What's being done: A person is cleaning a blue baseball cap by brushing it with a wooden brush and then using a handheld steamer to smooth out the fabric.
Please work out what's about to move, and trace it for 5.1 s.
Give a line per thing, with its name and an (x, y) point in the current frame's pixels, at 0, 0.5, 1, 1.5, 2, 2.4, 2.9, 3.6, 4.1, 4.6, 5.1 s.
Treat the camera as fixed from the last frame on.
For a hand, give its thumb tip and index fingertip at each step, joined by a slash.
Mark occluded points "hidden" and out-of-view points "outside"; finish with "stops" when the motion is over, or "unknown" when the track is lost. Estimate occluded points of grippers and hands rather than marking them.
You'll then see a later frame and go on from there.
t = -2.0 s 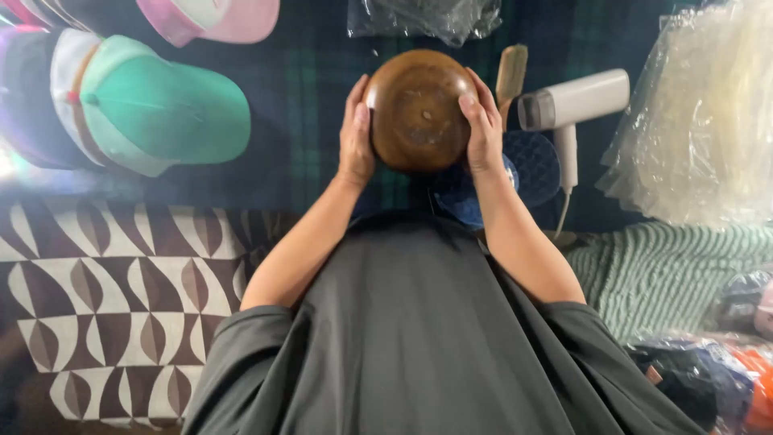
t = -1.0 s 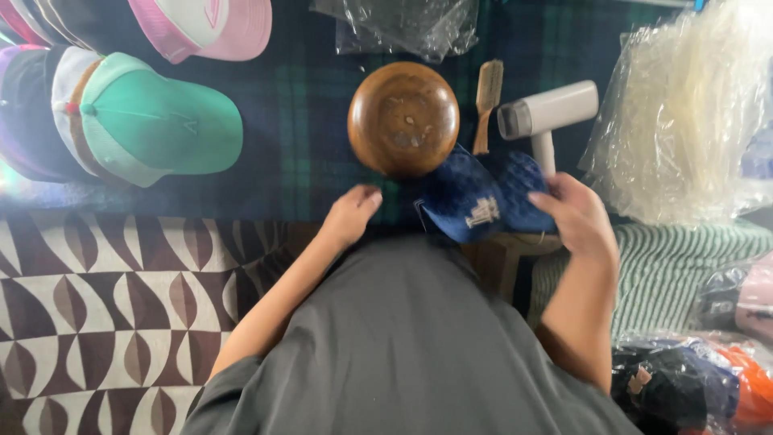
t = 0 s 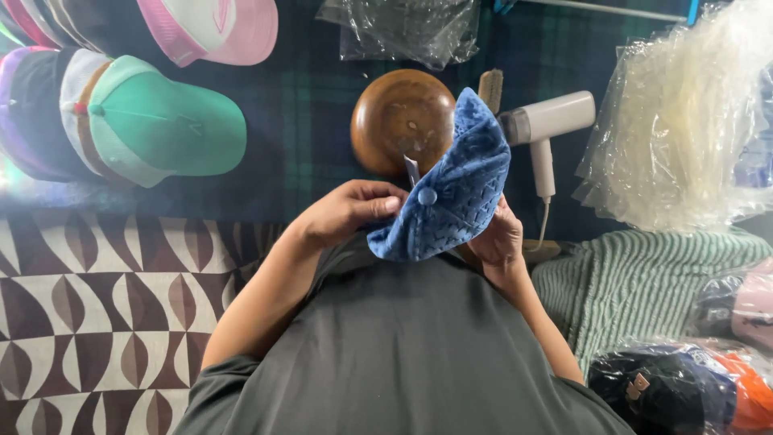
blue patterned baseball cap: (449, 187) (366, 237) (300, 248) (350, 237) (404, 197) (411, 142) (402, 121) (400, 143) stops
left hand: (406, 206)/(417, 203) (280, 243)/(299, 216) (252, 237)/(268, 223) (316, 239)/(331, 231) (374, 163)/(379, 140) (377, 58)/(385, 54) (350, 74)/(362, 81) (359, 187)/(350, 166) (360, 184)/(353, 168) (384, 80)/(389, 61) (378, 62)/(390, 69)
right hand: (490, 213)/(491, 189) (448, 199)/(444, 184) (404, 71)/(402, 69) (442, 104)/(440, 90) (443, 142)/(442, 139) (444, 64)/(444, 63) (447, 97)/(440, 89) (463, 93)/(450, 84) (447, 175)/(453, 158) (449, 93)/(438, 74) (445, 100)/(428, 78)

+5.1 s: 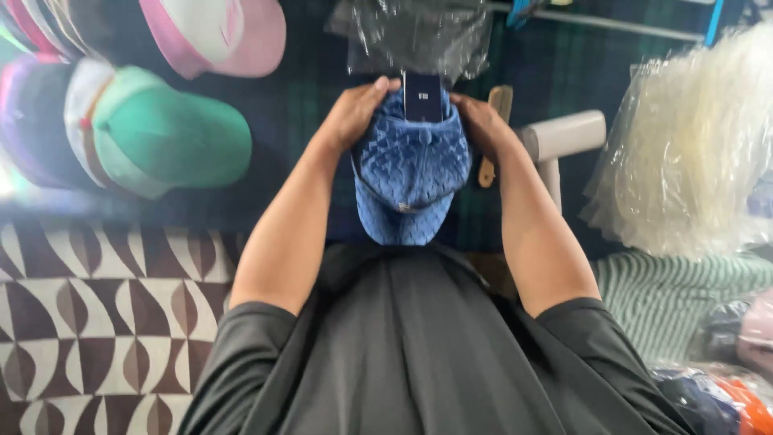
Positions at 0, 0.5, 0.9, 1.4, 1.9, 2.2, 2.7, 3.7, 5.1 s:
blue patterned baseball cap: (411, 161) (408, 162) (407, 161) (412, 159) (407, 154) (407, 154) (413, 145) (410, 144) (418, 124)
wooden brush: (500, 109) (500, 109) (500, 109) (500, 109) (500, 109) (500, 109) (500, 109) (500, 109) (480, 60)
left hand: (387, 81)/(399, 85) (345, 101)/(342, 86) (369, 198)/(366, 183) (396, 105)/(375, 92) (347, 158)/(356, 155) (381, 108)/(382, 91) (355, 108)/(365, 93) (353, 167)/(354, 158) (425, 178)/(419, 147)
right hand: (453, 117)/(437, 94) (490, 102)/(481, 88) (444, 197)/(452, 191) (478, 144)/(475, 132) (473, 137)/(469, 119) (461, 110)/(446, 97) (480, 121)/(454, 107) (461, 157)/(455, 148) (505, 105)/(502, 87)

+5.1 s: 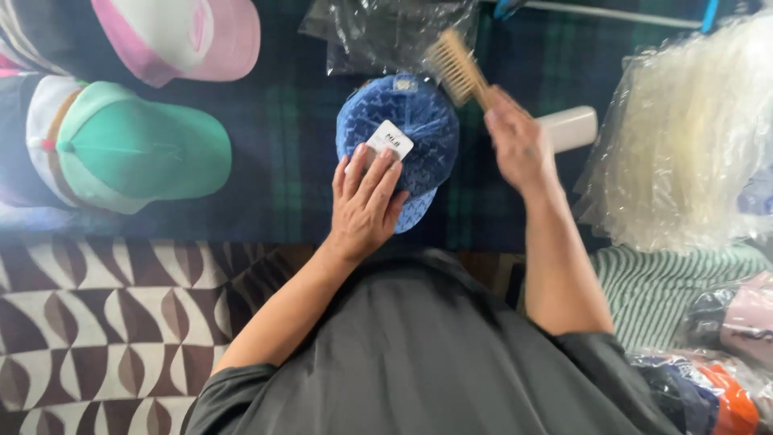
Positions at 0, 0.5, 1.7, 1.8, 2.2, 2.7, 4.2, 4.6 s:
blue patterned baseball cap: (400, 143) (405, 148) (407, 158) (403, 162) (404, 154) (403, 160) (404, 158) (396, 164)
wooden brush: (464, 73) (452, 125) (491, 89) (430, 128) (472, 165) (455, 172) (486, 168) (468, 134)
left hand: (410, 193)/(403, 163) (410, 191)/(390, 155) (405, 192)/(393, 161) (403, 190)/(388, 158) (400, 188)/(389, 157) (399, 193)/(388, 161) (389, 188)/(388, 160) (405, 222)/(397, 188)
right hand: (492, 113)/(489, 92) (482, 164)/(483, 141) (517, 141)/(520, 118) (477, 167)/(473, 147) (470, 210)/(483, 186) (457, 213)/(462, 196) (472, 216)/(485, 199) (454, 195)/(486, 176)

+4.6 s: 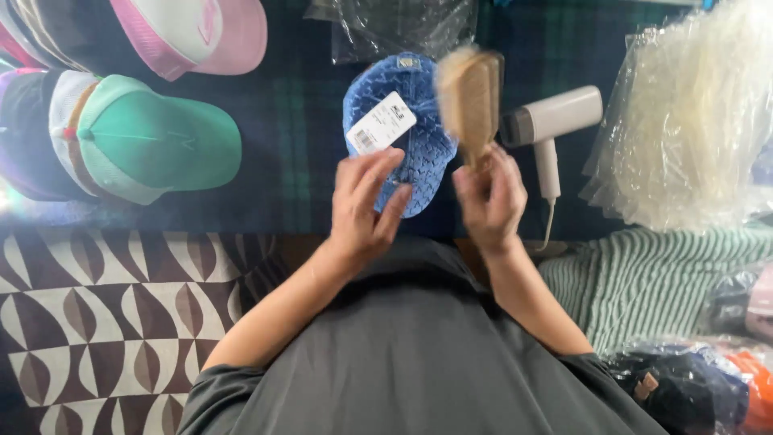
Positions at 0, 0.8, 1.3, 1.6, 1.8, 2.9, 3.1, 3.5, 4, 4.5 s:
blue patterned baseball cap: (400, 130) (402, 139) (402, 130) (401, 135) (399, 130) (402, 119) (407, 111) (399, 114) (400, 129) (403, 129)
wooden brush: (471, 106) (428, 86) (394, 42) (402, 85) (333, 89) (412, 54) (339, 72) (323, 122) (333, 152) (414, 167)
left hand: (410, 190)/(401, 155) (409, 110)/(407, 62) (366, 58)/(375, 38) (371, 107)/(361, 75) (319, 103)/(314, 93) (395, 54)/(394, 54) (317, 77)/(323, 84) (313, 139)/(307, 131) (332, 178)/(321, 164) (402, 203)/(383, 176)
right hand: (459, 167)/(489, 145) (414, 167)/(416, 155) (417, 167)/(421, 149) (420, 159)/(428, 144) (426, 153)/(431, 142) (430, 148)/(437, 140) (434, 145)/(442, 134) (430, 136)/(440, 121) (441, 125)/(474, 87) (456, 112)/(470, 90)

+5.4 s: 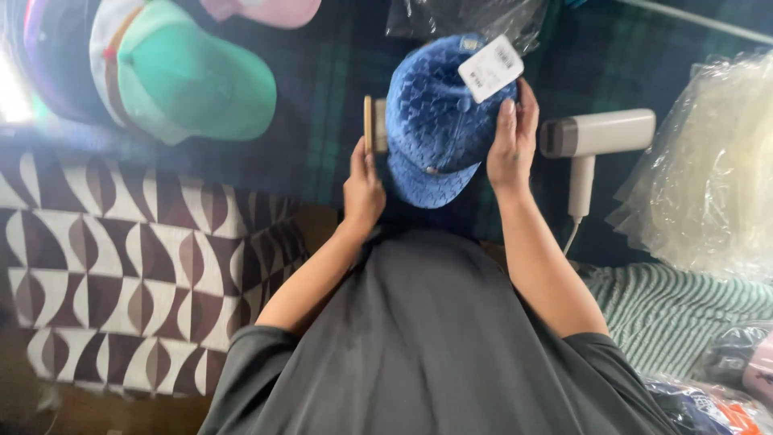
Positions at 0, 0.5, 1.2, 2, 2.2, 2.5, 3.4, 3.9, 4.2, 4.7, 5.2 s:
wooden brush: (373, 127) (374, 99) (426, 31) (389, 142) (439, 164) (371, 192) (405, 174) (415, 193) (432, 219) (505, 199) (455, 198)
left hand: (369, 157)/(365, 139) (365, 122)/(366, 107) (396, 45)/(401, 31) (395, 188)/(387, 182) (412, 202)/(420, 186) (375, 157)/(389, 151) (380, 160)/(385, 162) (370, 145)/(391, 159) (357, 146)/(381, 164) (386, 156)/(389, 159) (387, 155)/(391, 158)
right hand: (510, 105)/(524, 82) (512, 105)/(523, 85) (509, 110)/(522, 88) (409, 210)/(417, 175) (426, 201)/(425, 179) (398, 212)/(407, 204) (427, 198)/(445, 190) (434, 209)/(449, 209) (452, 239)/(466, 233) (510, 221)/(523, 229) (471, 218)/(486, 218)

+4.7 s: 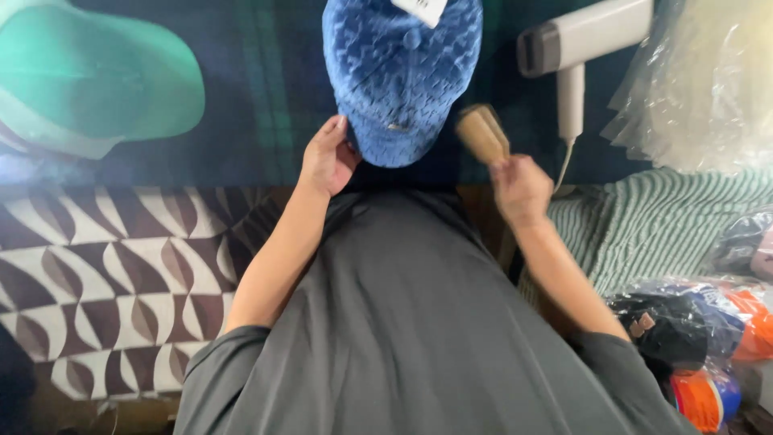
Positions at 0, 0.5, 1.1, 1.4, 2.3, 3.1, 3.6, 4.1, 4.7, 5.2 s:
blue patterned baseball cap: (400, 70) (396, 70) (393, 62) (414, 60) (414, 15) (420, 14) (417, 27) (419, 43) (414, 53) (406, 43)
wooden brush: (486, 138) (430, 149) (490, 87) (498, 27) outside (482, 16) outside (484, 72) (468, 12) outside
left hand: (344, 118)/(348, 121) (343, 117)/(348, 120) (336, 113)/(335, 108) (384, 7)/outside (395, 82)/(421, 43) (404, 101)/(417, 45) (400, 100)/(416, 46) (401, 80)/(421, 44) (394, 75)/(424, 45) (388, 84)/(417, 51)
right hand: (495, 162)/(510, 167) (451, 168)/(468, 163) (505, 125)/(511, 122) (517, 63)/(502, 95) outside/(514, 3) (507, 51)/(483, 74) (500, 12)/(490, 25) (493, 109)/(475, 125) (497, 30)/(483, 49) (505, 9)/(516, 31)

